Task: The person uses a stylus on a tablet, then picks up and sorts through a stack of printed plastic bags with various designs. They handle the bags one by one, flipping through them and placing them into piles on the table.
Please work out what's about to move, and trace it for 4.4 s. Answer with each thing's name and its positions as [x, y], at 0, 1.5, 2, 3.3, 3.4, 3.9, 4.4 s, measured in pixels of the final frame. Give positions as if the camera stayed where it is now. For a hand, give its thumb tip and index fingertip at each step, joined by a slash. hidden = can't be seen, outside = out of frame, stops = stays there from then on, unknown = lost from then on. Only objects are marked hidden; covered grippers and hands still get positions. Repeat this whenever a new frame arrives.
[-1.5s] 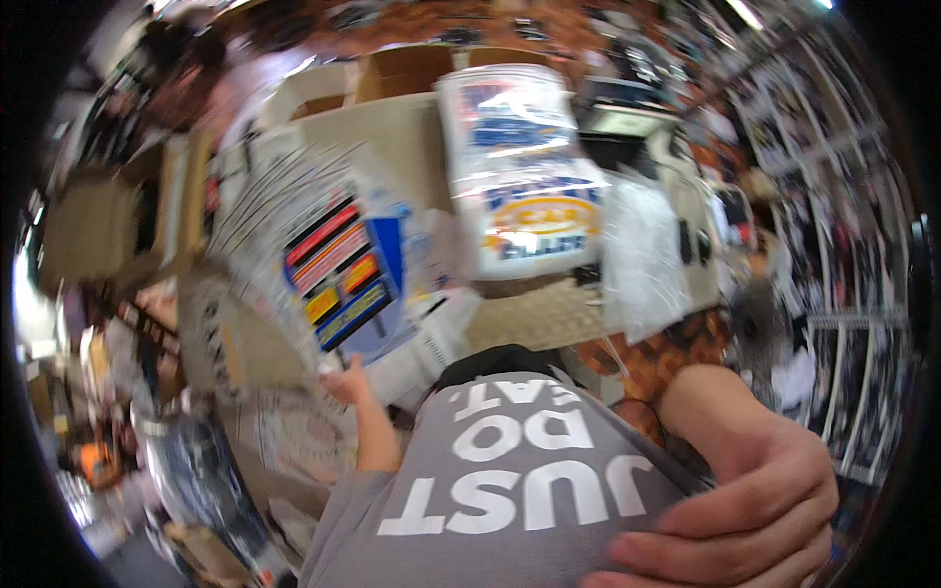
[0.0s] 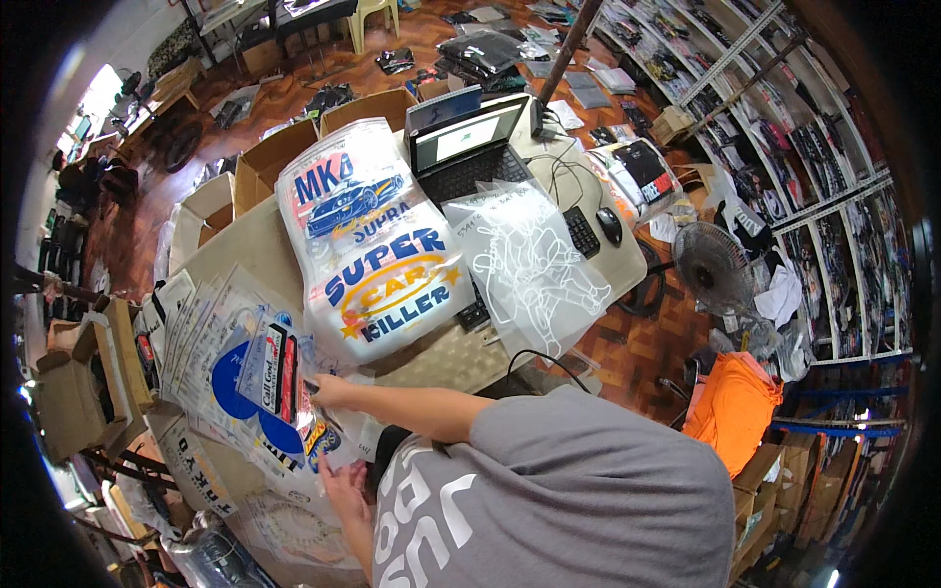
clear sheet with red, yellow and blue signboard print: [288, 379] [370, 231] [358, 240] [380, 271] [380, 271] hidden hidden
clear sheet with blue heart print: [244, 388] [268, 389] [264, 393] [317, 206] [341, 208] [362, 224] [334, 242]
left hand: [347, 468]/[318, 453] [329, 437]/[304, 452] [322, 439]/[299, 441] [353, 443]/[334, 435] [346, 441]/[328, 435] [317, 438]/[294, 461] [309, 441]/[289, 440]
right hand: [306, 401]/[303, 389] [446, 209]/[457, 192] [373, 314]/[366, 305] [381, 212]/[384, 183] [404, 218]/[407, 190] [451, 212]/[467, 192] [404, 256]/[398, 241]

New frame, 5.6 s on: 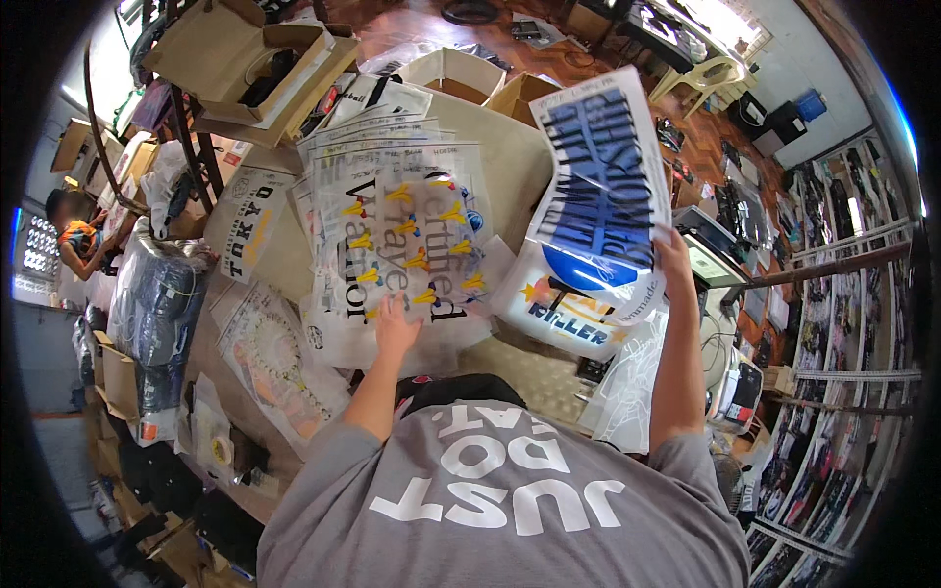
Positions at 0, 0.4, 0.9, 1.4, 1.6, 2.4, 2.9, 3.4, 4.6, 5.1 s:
clear sheet with blue and black 'Let My Life Be Worship' print: [601, 179] [604, 246] [600, 240] [600, 240] [600, 240] [600, 240] hidden hidden hidden hidden
'Certified Prayer Warrior' sheet with yellow figures: [400, 247] [407, 243] [399, 236] [432, 285] [436, 289] [466, 275] [611, 208] [604, 243] stops
translucent sheet with pale white lettering: hidden hidden hidden hidden hidden hidden [421, 265] [421, 265] [555, 195] [604, 237]
left hand: [418, 322]/[399, 292] [426, 318]/[420, 298] [406, 313]/[403, 301] [443, 364]/[442, 344] [451, 374]/[451, 350] [423, 350]/[409, 325] [423, 349]/[397, 322] [409, 340]/[392, 319] [409, 333]/[387, 311] [409, 346]/[392, 308]
right hand: [647, 237]/[647, 225] [641, 286]/[652, 281] [517, 281]/[514, 277] [479, 282]/[474, 288] [489, 289]/[490, 285] [519, 252]/[520, 234] [675, 237]/[677, 230] [660, 265]/[674, 260] [606, 234]/[598, 212] [625, 292]/[624, 274]

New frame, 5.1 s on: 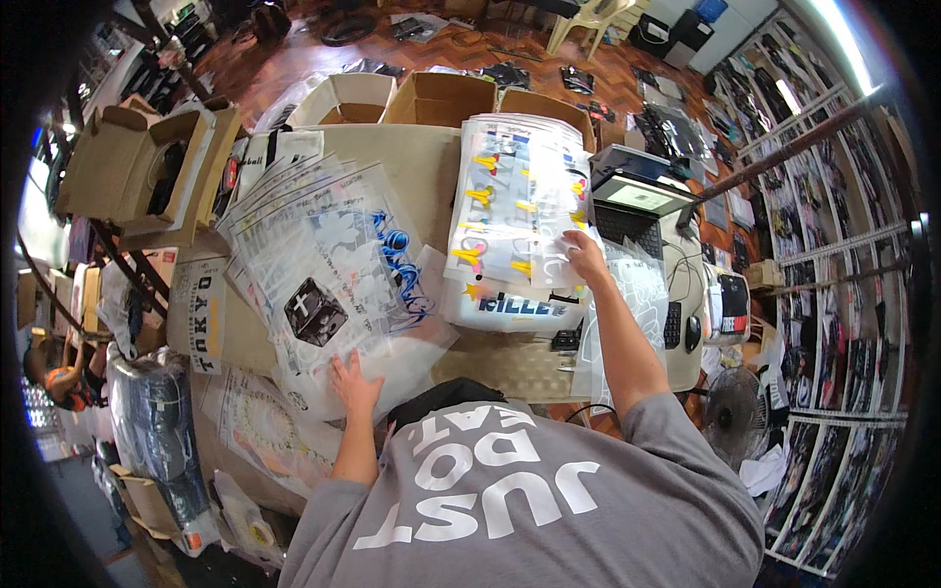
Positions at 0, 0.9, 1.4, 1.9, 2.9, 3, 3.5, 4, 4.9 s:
clear sheet with black cube and cross print: [313, 312] [327, 320] [367, 343] [408, 315] [451, 293] [475, 255] [535, 217] [524, 214] hidden
clear sheet with white 'Jesus Christ' lettering: hidden hidden [329, 311] [344, 323] [379, 335] [384, 330] [382, 338] [354, 297] [537, 217]
left hand: [383, 379]/[354, 349] [366, 360]/[362, 354] [411, 382]/[411, 374] [385, 369]/[383, 367] [365, 362]/[370, 355] [367, 366]/[371, 359] [363, 371]/[363, 360] [336, 325]/[330, 308] [351, 423]/[332, 421]
right hand: [570, 253]/[564, 236] [509, 301]/[506, 296] [408, 340]/[411, 341] [436, 313]/[424, 305] [464, 248]/[449, 232] [486, 220]/[467, 200] [583, 242]/[580, 224] [575, 236]/[585, 224] [575, 222]/[590, 211]

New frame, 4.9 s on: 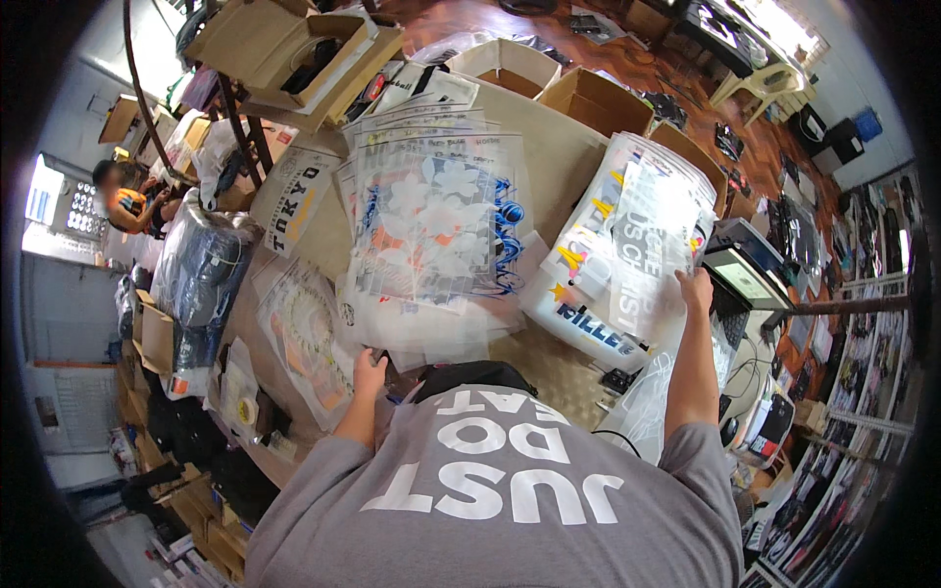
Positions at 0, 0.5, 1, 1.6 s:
clear sheet with white floral print: [434, 228] [367, 229] [341, 223] [324, 231]
left hand: [387, 357]/[370, 347] [384, 276]/[369, 271] [390, 289]/[373, 272] [381, 256]/[362, 236]
right hand: [678, 275]/[696, 270] [699, 324]/[718, 310] [697, 338]/[716, 322] [633, 281]/[649, 261]

